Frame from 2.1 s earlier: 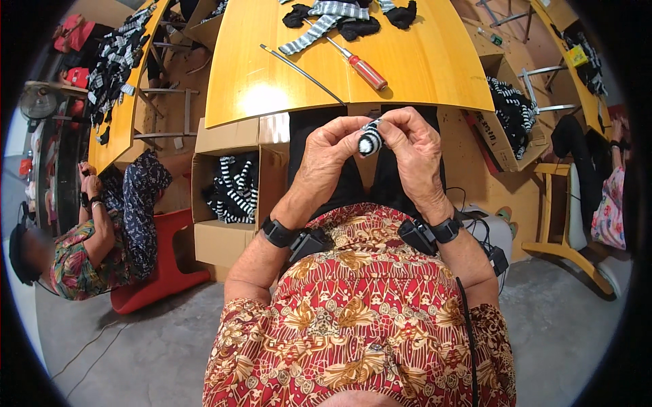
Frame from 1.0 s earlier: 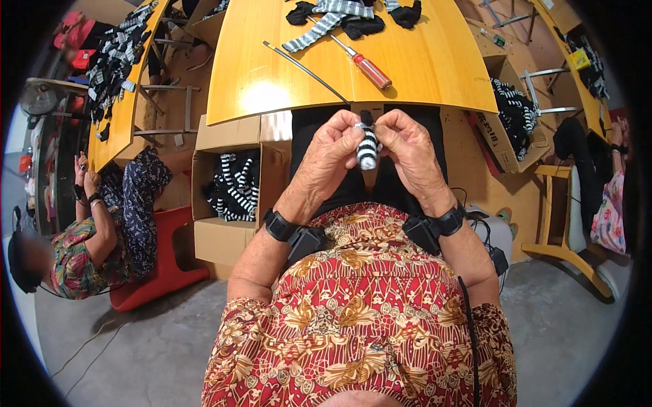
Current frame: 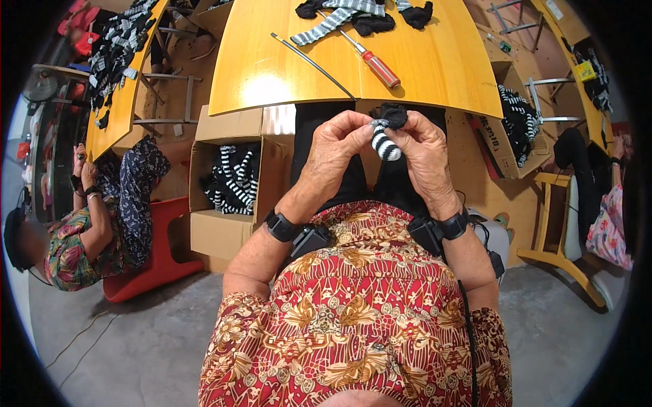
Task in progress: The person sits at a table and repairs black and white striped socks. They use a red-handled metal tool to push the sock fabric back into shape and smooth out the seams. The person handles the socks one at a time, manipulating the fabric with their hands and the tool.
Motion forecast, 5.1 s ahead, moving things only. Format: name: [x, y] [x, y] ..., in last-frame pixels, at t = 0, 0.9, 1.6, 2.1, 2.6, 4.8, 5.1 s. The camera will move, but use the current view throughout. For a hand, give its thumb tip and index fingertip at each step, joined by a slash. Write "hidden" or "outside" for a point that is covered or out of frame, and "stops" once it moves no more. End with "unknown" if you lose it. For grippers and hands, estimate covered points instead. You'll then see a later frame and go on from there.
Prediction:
black and white striped sock: [385, 136] [367, 126] [369, 123] [362, 136] [376, 134] [373, 157] [360, 165]
left hand: [371, 128]/[374, 125] [356, 113]/[355, 115] [354, 115]/[356, 114] [356, 117]/[355, 116] [365, 118]/[372, 111] [366, 143]/[370, 134] [367, 141]/[366, 138]
right hand: [389, 130]/[393, 131] [384, 120]/[383, 121] [385, 115]/[383, 117] [379, 123]/[375, 118] [384, 115]/[383, 116] [387, 149]/[384, 145] [376, 157]/[378, 152]

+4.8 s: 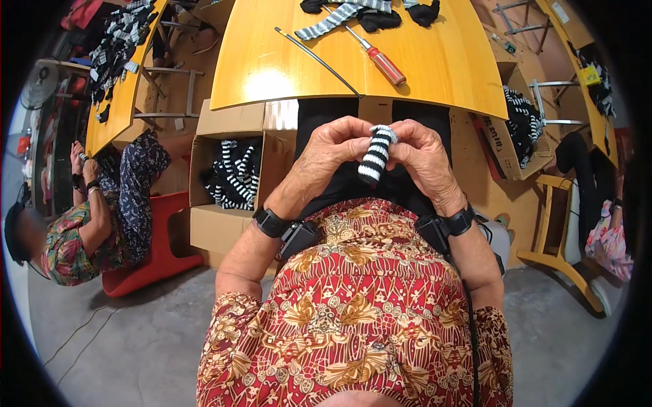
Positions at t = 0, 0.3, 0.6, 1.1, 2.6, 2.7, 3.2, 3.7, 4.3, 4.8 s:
black and white striped sock: [376, 155] [363, 162] [373, 152] [377, 143] [381, 161] [380, 167] [384, 178] [374, 130] [365, 147] [369, 139]
left hand: [369, 140]/[374, 131] [370, 137]/[369, 135] [367, 136]/[372, 128] [360, 122]/[363, 123] [368, 146]/[375, 137] [367, 157]/[382, 142] [372, 176]/[384, 168] [353, 131]/[371, 116] [354, 128]/[361, 131] [348, 131]/[369, 129]
right hand: [391, 146]/[388, 142] [379, 154]/[381, 149] [385, 143]/[384, 140] [378, 130]/[380, 134] [381, 129]/[387, 131] [377, 132]/[383, 134] [373, 143]/[377, 144] [364, 147]/[363, 111] [371, 126]/[365, 125] [366, 118]/[373, 121]

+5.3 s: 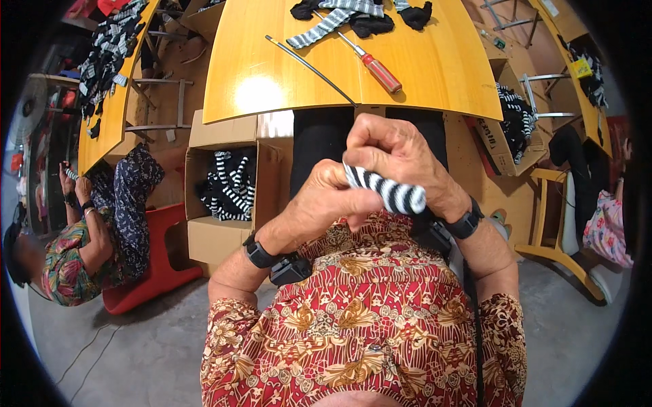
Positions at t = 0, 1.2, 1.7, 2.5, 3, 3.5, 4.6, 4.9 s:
black and white striped sock: [385, 189] [339, 127] [304, 120] [278, 93] [283, 94] [290, 94] [319, 82] [327, 102]
red-handled screwdriver: [368, 60] [368, 60] [364, 59] [378, 163] [378, 160] [378, 168] [412, 156] [403, 162]
left hand: [380, 198]/[379, 205] [322, 106]/[341, 95] [281, 98]/[299, 90] [250, 82]/[276, 73] [254, 80]/[274, 75] [262, 76]/[281, 70] [344, 104]/[348, 131] [376, 141]/[370, 160]
right hand: [347, 158]/[358, 161] [346, 145]/[349, 125] [376, 85]/[377, 60] [427, 202]/[418, 169] [412, 193]/[405, 163] [407, 199]/[401, 167] [440, 193]/[435, 162] [429, 191]/[422, 161]

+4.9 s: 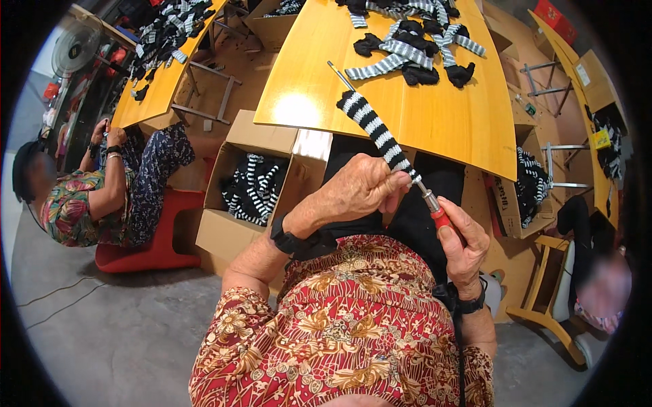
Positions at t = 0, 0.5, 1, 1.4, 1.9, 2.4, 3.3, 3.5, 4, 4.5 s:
black and white striped sock: [376, 132] [355, 133] [373, 114] [378, 122] [379, 110] [341, 113] [398, 137] [404, 135] [370, 164] [361, 170]
red-handled screwdriver: [428, 195] [410, 197] [414, 181] [415, 183] [426, 193] [465, 162] [411, 97] stops
left hand: [409, 174]/[399, 190] [298, 81]/[347, 68] [354, 62]/[379, 51] [329, 56]/[364, 44] [340, 65]/[380, 51] [322, 71]/[358, 76] [395, 126]/[400, 132] [401, 130]/[399, 128] [382, 146]/[385, 139] [362, 136]/[370, 131]
right hand: [443, 225]/[442, 198] [424, 229]/[426, 198] [427, 213]/[422, 183] [426, 213]/[426, 184] [428, 206]/[433, 175] [480, 198]/[481, 180] [414, 124]/[411, 124] [408, 134]/[407, 131] [394, 136]/[398, 125] [392, 129]/[393, 118]

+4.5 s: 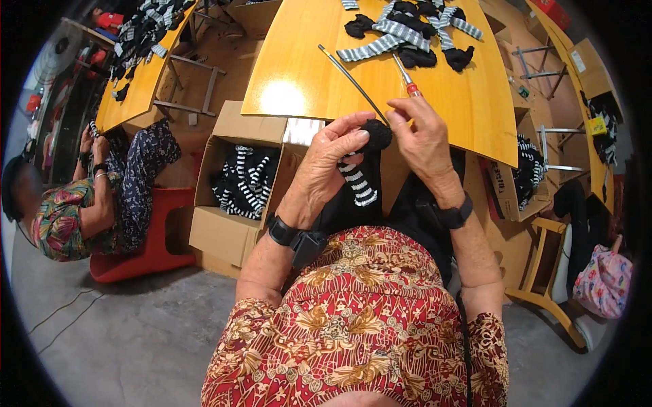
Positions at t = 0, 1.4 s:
black and white striped sock: [361, 163] [333, 149]
red-handled screwdriver: [410, 83] [408, 96]
left hand: [361, 126]/[369, 120] [308, 109]/[336, 102]
right hand: [391, 118]/[392, 105] [418, 111]/[415, 91]

